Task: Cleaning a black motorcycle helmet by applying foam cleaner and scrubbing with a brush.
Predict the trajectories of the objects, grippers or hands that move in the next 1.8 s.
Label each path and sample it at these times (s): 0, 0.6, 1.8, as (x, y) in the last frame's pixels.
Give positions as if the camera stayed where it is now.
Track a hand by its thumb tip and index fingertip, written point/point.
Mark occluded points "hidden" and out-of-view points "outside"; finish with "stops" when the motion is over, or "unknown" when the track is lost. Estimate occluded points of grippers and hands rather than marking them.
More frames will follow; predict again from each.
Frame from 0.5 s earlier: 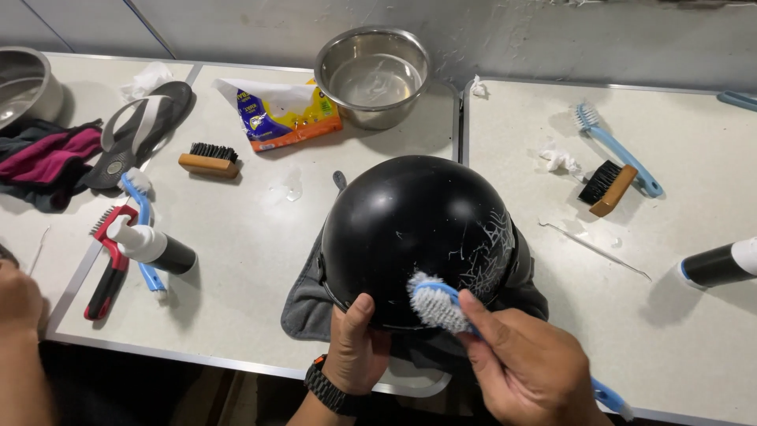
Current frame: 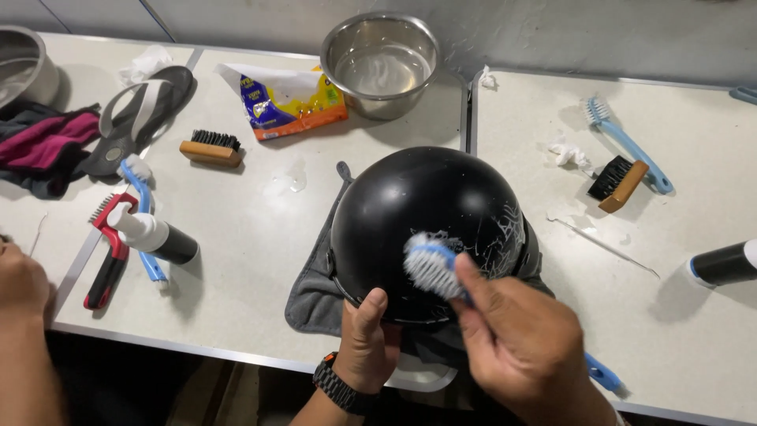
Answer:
blue scrub brush with white bristles: (516, 317) (520, 314) (537, 306)
left hand: (384, 286)/(386, 238) (380, 284)/(386, 239) (374, 280)/(396, 251)
right hand: (461, 297)/(465, 262) (451, 286)/(442, 245) (474, 307)/(438, 282)

